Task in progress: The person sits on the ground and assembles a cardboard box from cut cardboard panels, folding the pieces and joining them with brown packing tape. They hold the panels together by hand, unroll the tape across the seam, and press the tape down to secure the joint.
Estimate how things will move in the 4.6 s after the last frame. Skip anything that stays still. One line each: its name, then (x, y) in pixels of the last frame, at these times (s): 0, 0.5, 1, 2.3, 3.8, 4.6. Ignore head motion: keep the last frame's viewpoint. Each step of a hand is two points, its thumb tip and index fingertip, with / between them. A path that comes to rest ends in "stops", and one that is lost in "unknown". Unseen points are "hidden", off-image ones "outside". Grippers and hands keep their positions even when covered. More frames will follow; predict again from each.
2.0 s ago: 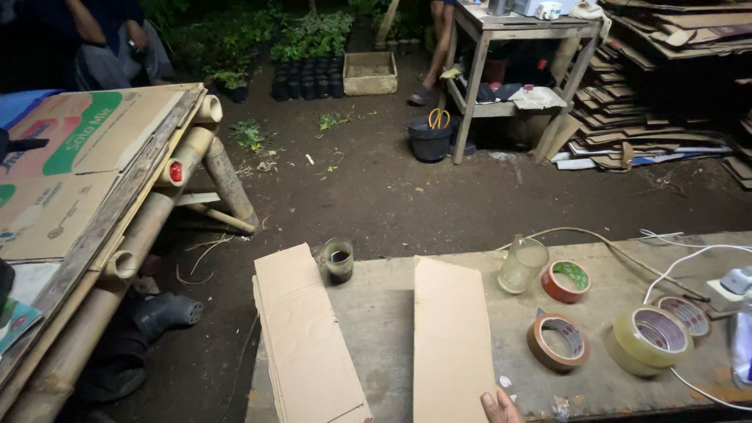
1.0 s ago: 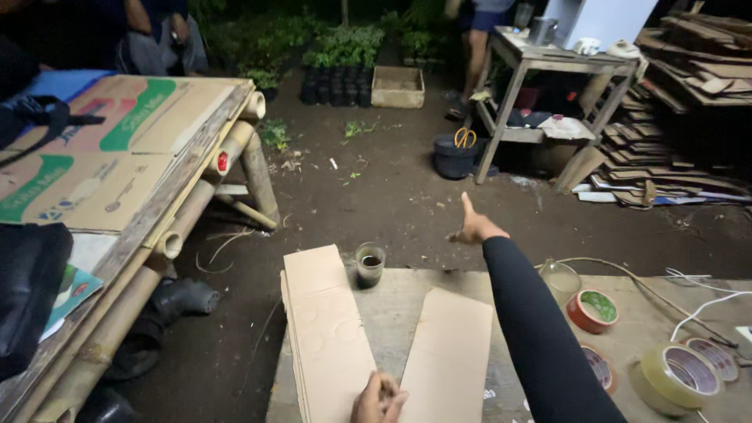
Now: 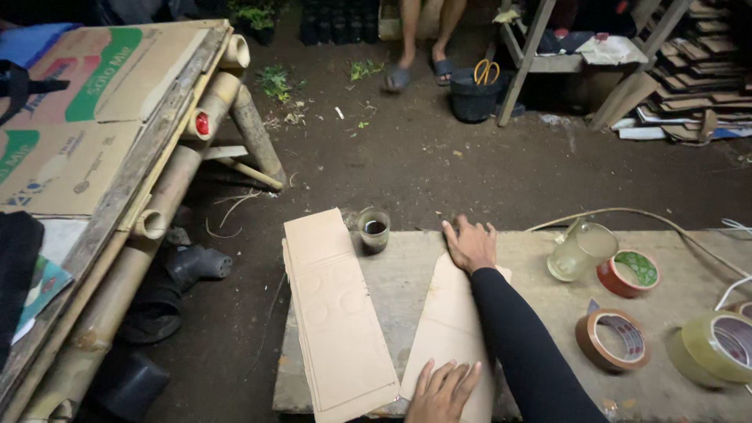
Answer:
creased cardboard panel: (452, 341) (451, 336) (445, 335) (455, 335) (471, 360) (440, 314)
orange-handled scissors: (485, 80) (485, 80) hidden (513, 85) (480, 344) (563, 369)
left hand: (467, 398)/(474, 364) (465, 403)/(474, 360) (453, 418)/(452, 366) outside/(459, 373) outside/(499, 422) (376, 378)/(368, 403)
right hand: (444, 223)/(456, 221) (443, 222)/(458, 220) (437, 221)/(453, 216) (473, 52)/(485, 61) (490, 382)/(506, 358) (529, 405)/(529, 392)

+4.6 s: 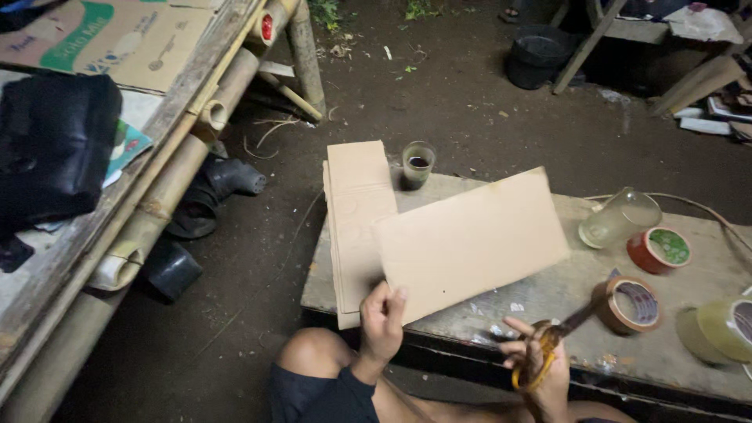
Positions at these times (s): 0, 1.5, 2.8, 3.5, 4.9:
creased cardboard panel: (472, 247) (573, 299) (487, 282) (452, 268) (439, 399)
orange-handled scissors: (559, 334) (636, 382) (595, 352) (542, 324) (563, 284)
small glass of dark coffee: (417, 165) (417, 165) (417, 165) (417, 165) (374, 192)
left hand: (404, 291)/(393, 312) (466, 366)/(474, 351) (413, 296)/(419, 285) (398, 288)/(402, 280) (393, 213)/(346, 155)
right hand: (534, 342)/(535, 333) (628, 332)/(623, 341) (556, 344)/(565, 345) (543, 336)/(553, 329) (563, 283)/(569, 271)

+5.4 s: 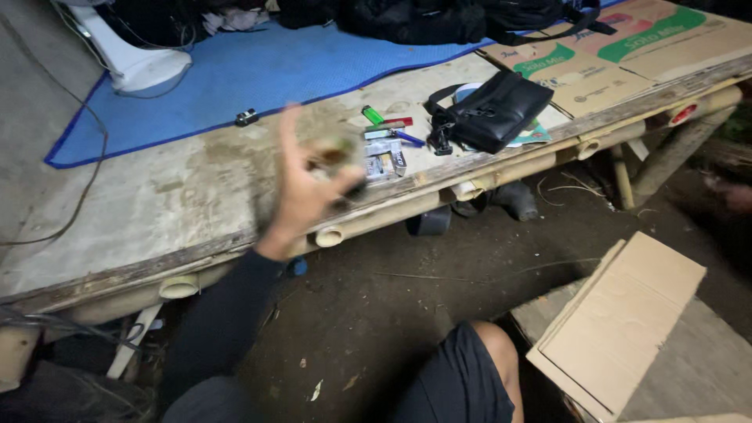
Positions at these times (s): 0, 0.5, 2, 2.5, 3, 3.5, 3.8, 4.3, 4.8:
creased cardboard panel: (711, 419) (711, 419) (711, 419) (711, 419) outside outside outside outside outside
small glass of dark coffee: (333, 162) (364, 164) hidden hidden hidden hidden hidden hidden hidden
left hand: (361, 174)/(293, 107) (387, 184)/(344, 124) outside outside/(663, 420) outside (612, 376)/(637, 359) (590, 336)/(601, 329) (622, 406)/(647, 381) outside

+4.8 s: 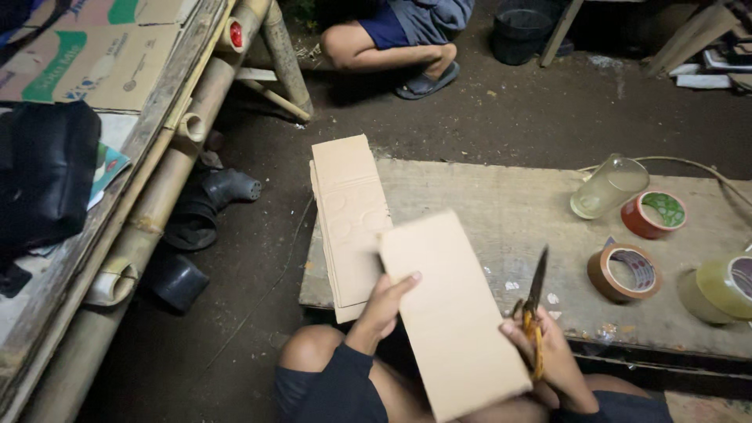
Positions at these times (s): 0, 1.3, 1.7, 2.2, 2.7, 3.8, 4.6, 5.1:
creased cardboard panel: (452, 315) (442, 264) (409, 276) (420, 263) (387, 261) (411, 300) stops
orange-handled scissors: (532, 315) (532, 317) (504, 314) (516, 328) (509, 340) (498, 355) stops
left hand: (414, 273)/(419, 261) (422, 295)/(410, 252) (381, 294)/(388, 248) (371, 277)/(379, 251) (340, 266)/(343, 250) (367, 286)/(369, 275) stops
right hand: (508, 327)/(514, 319) (505, 329)/(512, 320) (495, 330)/(491, 315) (520, 351)/(498, 329) (524, 373)/(507, 365) (490, 371)/(508, 371) stops

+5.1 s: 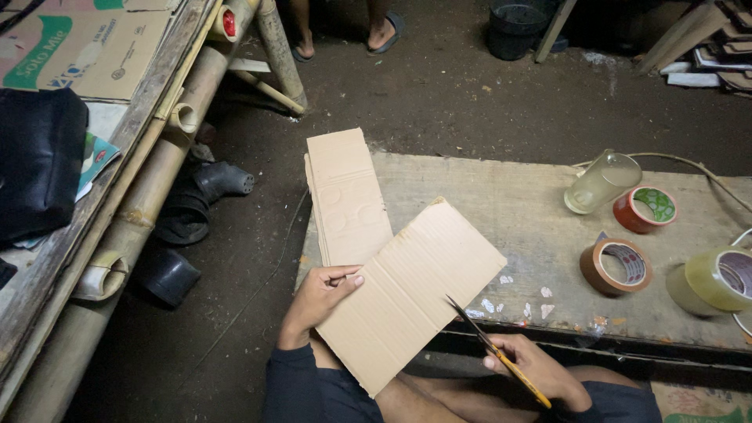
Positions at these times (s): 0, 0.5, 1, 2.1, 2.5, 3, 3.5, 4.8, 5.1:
creased cardboard panel: (407, 294) (401, 277) (372, 226) (462, 350) (460, 358) (460, 370) (477, 397) (473, 298) (467, 319)
orange-handled scissors: (492, 348) (499, 339) (525, 280) (537, 282) stops
left hand: (361, 281)/(364, 269) (351, 268)/(354, 257) (330, 248)/(332, 236) (436, 305)/(439, 282) (437, 310)/(440, 285) (434, 307)/(442, 294) (425, 330)/(457, 317) (418, 290)/(418, 287) (421, 325)/(432, 297)
right hand: (481, 362)/(502, 363) (488, 353)/(493, 348) (534, 294)/(546, 270) (495, 308)/(483, 294) (493, 312)/(484, 300) (492, 316)/(481, 301) (512, 329)/(493, 311) (548, 313)/(517, 294) (503, 315)/(505, 290)

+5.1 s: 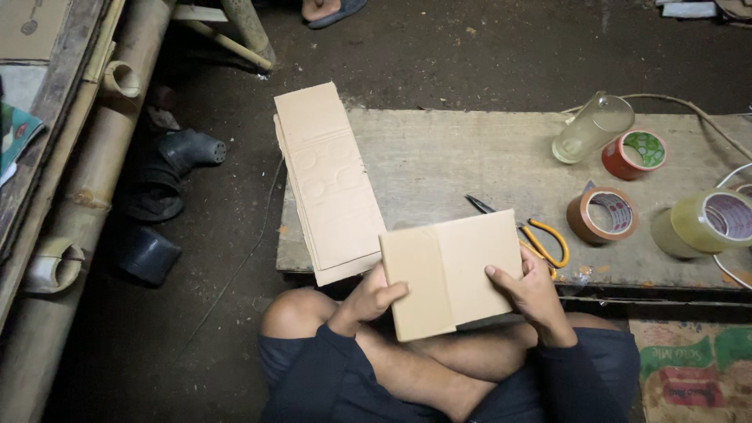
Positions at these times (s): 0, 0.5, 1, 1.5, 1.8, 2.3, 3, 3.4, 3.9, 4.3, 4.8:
creased cardboard panel: (454, 275) (450, 272) (440, 292) (444, 289) (450, 280) (449, 285) (455, 292) (453, 318) (442, 309) (437, 299) (432, 247)
left hand: (407, 284)/(417, 255) (416, 286)/(425, 262) (411, 298)/(429, 276) (417, 292)/(429, 265) (425, 283)/(432, 265) (433, 293)/(443, 271) (435, 302)/(446, 279) (434, 296)/(435, 269) (429, 282)/(429, 280) (424, 277)/(424, 277) (397, 243)/(407, 243)
right hand: (489, 268)/(490, 243) (508, 260)/(489, 247) (478, 284)/(466, 261) (486, 278)/(470, 259) (495, 282)/(475, 250) (470, 266)/(470, 250) (494, 256)/(479, 266) (469, 280)/(470, 284) (475, 291)/(468, 292) (482, 281)/(472, 285) (490, 281)/(488, 236)

